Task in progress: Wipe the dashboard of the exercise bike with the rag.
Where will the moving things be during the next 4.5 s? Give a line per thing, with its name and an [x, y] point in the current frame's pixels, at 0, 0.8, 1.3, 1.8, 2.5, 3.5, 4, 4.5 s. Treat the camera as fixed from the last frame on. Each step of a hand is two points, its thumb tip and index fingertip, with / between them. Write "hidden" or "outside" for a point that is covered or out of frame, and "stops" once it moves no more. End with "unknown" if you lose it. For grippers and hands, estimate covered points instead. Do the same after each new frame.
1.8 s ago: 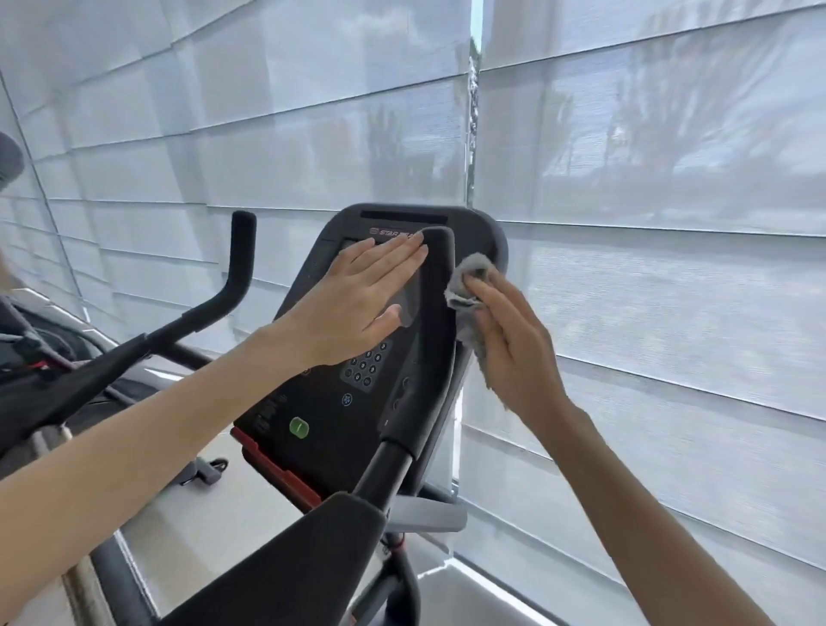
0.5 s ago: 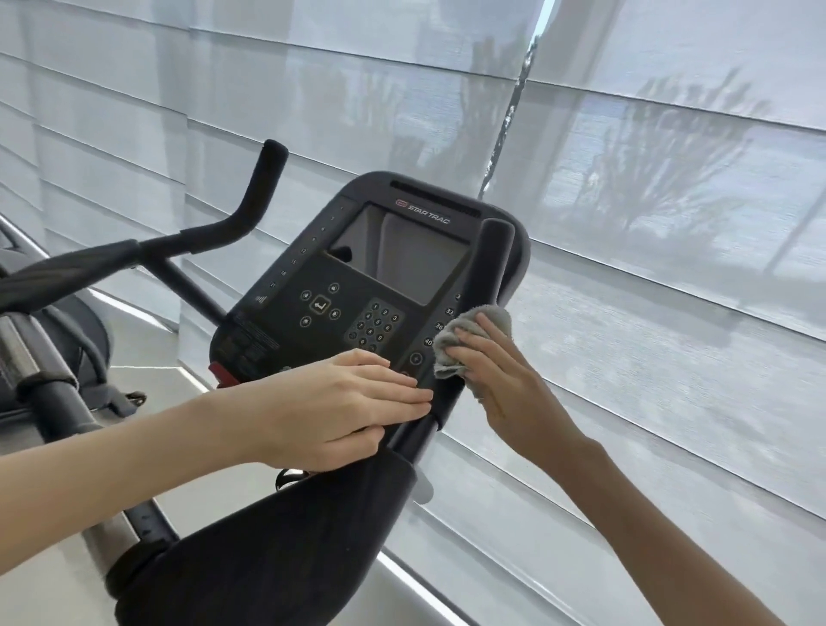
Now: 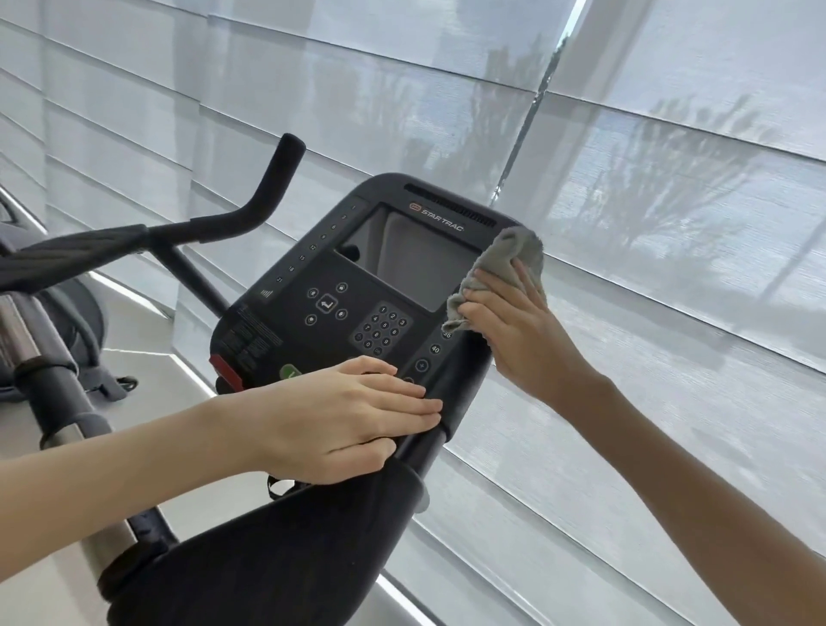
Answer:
gray cleaning rag: [499, 268] [498, 242] [477, 319] [468, 366] [471, 372] [430, 462] [444, 415] [417, 404]
left hand: [395, 436]/[443, 413] [415, 444]/[453, 412] [428, 447]/[459, 409] [428, 457]/[460, 415] [426, 472]/[442, 440] outside/[332, 559] outside outside
right hand: [489, 308]/[469, 308] [483, 284]/[469, 282] [482, 320]/[457, 320] [470, 382]/[443, 374] [470, 390]/[448, 368] [435, 478]/[406, 455] [409, 428]/[388, 433] [393, 437]/[410, 403]

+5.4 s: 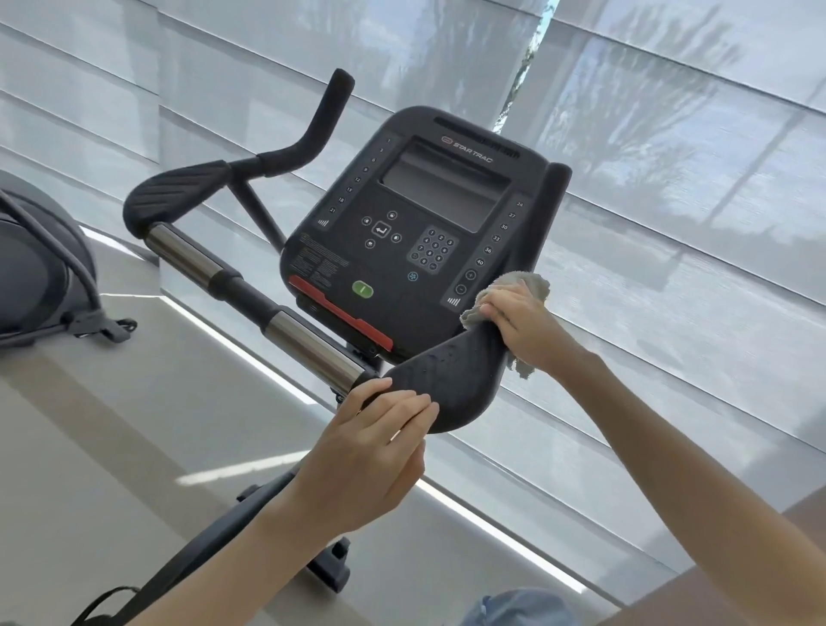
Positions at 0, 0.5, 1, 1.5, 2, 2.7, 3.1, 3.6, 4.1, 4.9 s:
gray cleaning rag: [508, 297] [506, 303] [511, 358] [479, 385] [484, 324] [480, 321] [459, 381] [482, 335] [518, 297] [449, 362]
left hand: [423, 441]/[432, 411] [424, 440]/[432, 412] [411, 433]/[420, 400] [404, 437]/[409, 404] [393, 444]/[407, 407] [398, 448]/[406, 412] [392, 447]/[403, 412] [396, 451]/[403, 414] [402, 454]/[402, 413] [312, 409]/[327, 370]
right hand: [487, 308]/[482, 321] [506, 311]/[484, 304] [522, 333]/[504, 324] [468, 390]/[459, 370] [469, 328]/[454, 327] [479, 319]/[461, 320] [444, 393]/[423, 395] [456, 349]/[439, 345] [515, 298]/[493, 300] [393, 378]/[387, 363]

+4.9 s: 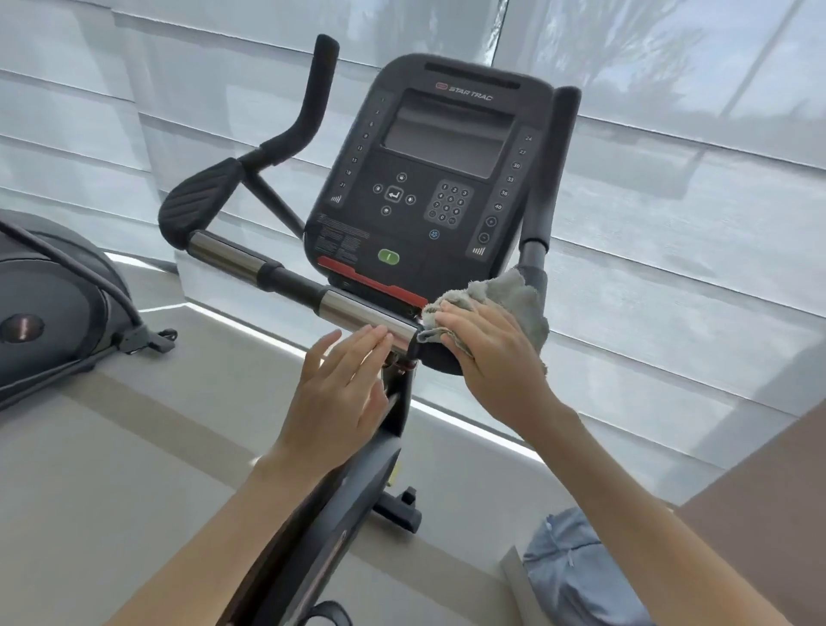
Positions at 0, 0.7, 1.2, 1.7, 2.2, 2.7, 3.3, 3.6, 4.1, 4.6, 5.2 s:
gray cleaning rag: [494, 307] [504, 289] [516, 262] [497, 267] [449, 296] [501, 262] [506, 329] [584, 322] [545, 318] [506, 354] [549, 285]
left hand: [379, 371]/[383, 336] [305, 345]/[307, 297] [301, 331]/[308, 295] [306, 326]/[312, 296] [306, 319]/[312, 299] [305, 331]/[311, 297] [303, 348]/[308, 297] [389, 373]/[406, 326] [410, 400]/[429, 350] [395, 405]/[425, 353] [394, 402]/[427, 353]
right hand: [447, 331]/[436, 319] [495, 299]/[491, 289] [517, 252]/[504, 249] [489, 263]/[506, 284] [422, 292]/[440, 320] [475, 261]/[486, 283] [526, 308]/[502, 315] [617, 294]/[591, 298] [560, 313]/[542, 325] [496, 371]/[499, 346] [559, 293]/[547, 274]

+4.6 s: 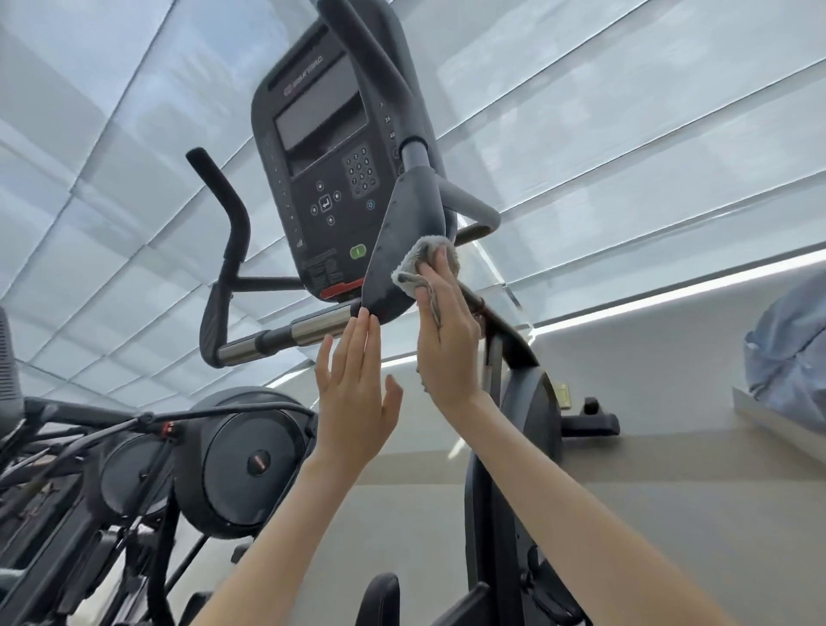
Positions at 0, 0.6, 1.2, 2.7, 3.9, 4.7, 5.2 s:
gray cleaning rag: [423, 267] [423, 176] [422, 258] [339, 296] [322, 315] [314, 328] [307, 335]
left hand: [382, 371]/[368, 318] [378, 370]/[369, 317] [377, 374]/[368, 322] [303, 371]/[289, 335] [295, 372]/[289, 336] [286, 375]/[283, 342] [288, 377]/[283, 343]
right hand: [420, 289]/[417, 265] [431, 176]/[418, 168] [415, 280]/[418, 256] [315, 293]/[362, 295] [283, 318]/[282, 321] [328, 348]/[324, 350] [306, 353]/[322, 353]

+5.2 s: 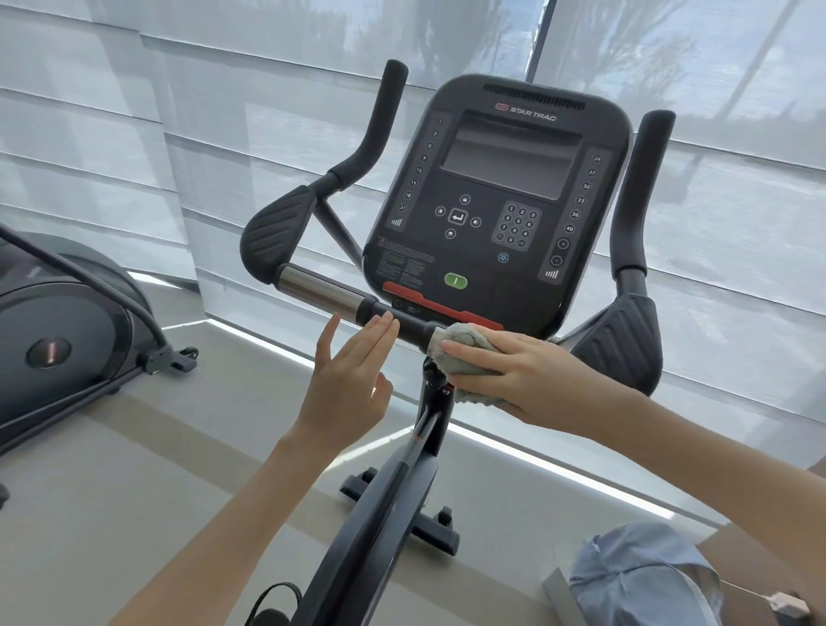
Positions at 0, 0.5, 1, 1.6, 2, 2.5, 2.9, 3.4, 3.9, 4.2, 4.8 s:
gray cleaning rag: [467, 358] [496, 363] [474, 355] [466, 348] [473, 349] [474, 345] [467, 350] [500, 355] [436, 340] [479, 354] [504, 352]
right hand: [471, 380]/[454, 380] [505, 392]/[491, 398] [442, 333]/[418, 310] [447, 392]/[439, 360] [486, 380]/[451, 326] [458, 344]/[449, 317] [423, 338]/[431, 336] [513, 382]/[482, 329] [410, 351]/[424, 327] [449, 352]/[466, 341] [473, 342]/[461, 322]

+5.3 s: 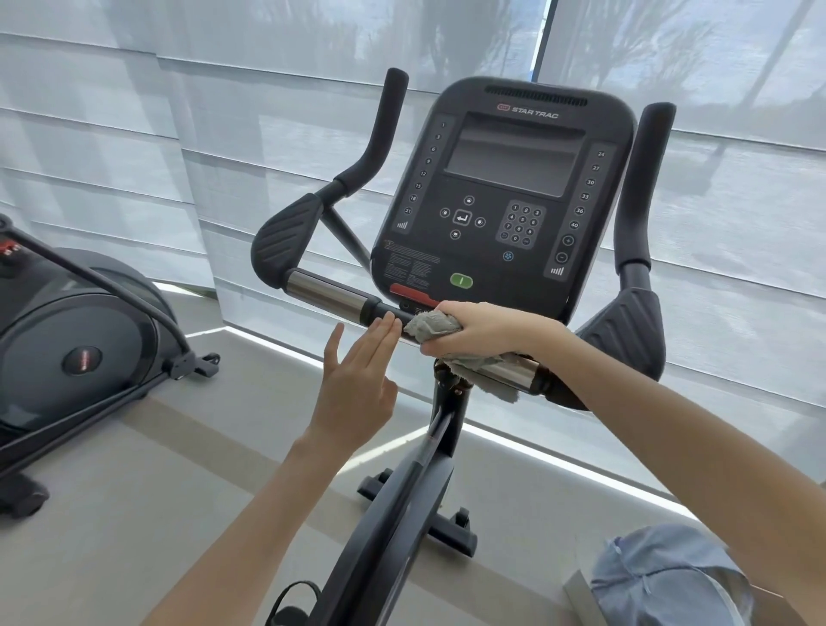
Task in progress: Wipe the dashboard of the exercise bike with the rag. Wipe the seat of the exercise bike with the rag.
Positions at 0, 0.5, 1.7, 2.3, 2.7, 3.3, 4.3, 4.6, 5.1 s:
gray cleaning rag: [454, 345] [509, 349] [474, 351] [478, 340] [445, 342] [491, 356] [384, 596] outside outside
left hand: [385, 379]/[395, 326] [385, 377]/[395, 324] [384, 382]/[396, 324] [389, 380]/[397, 322] [388, 383]/[397, 325] [383, 387]/[394, 327] outside outside outside
right hand: [418, 348]/[430, 333] [513, 368]/[484, 326] [464, 380]/[477, 330] [468, 360]/[450, 321] [408, 351]/[417, 329] [493, 384]/[476, 324] [379, 605]/[338, 567] outside outside

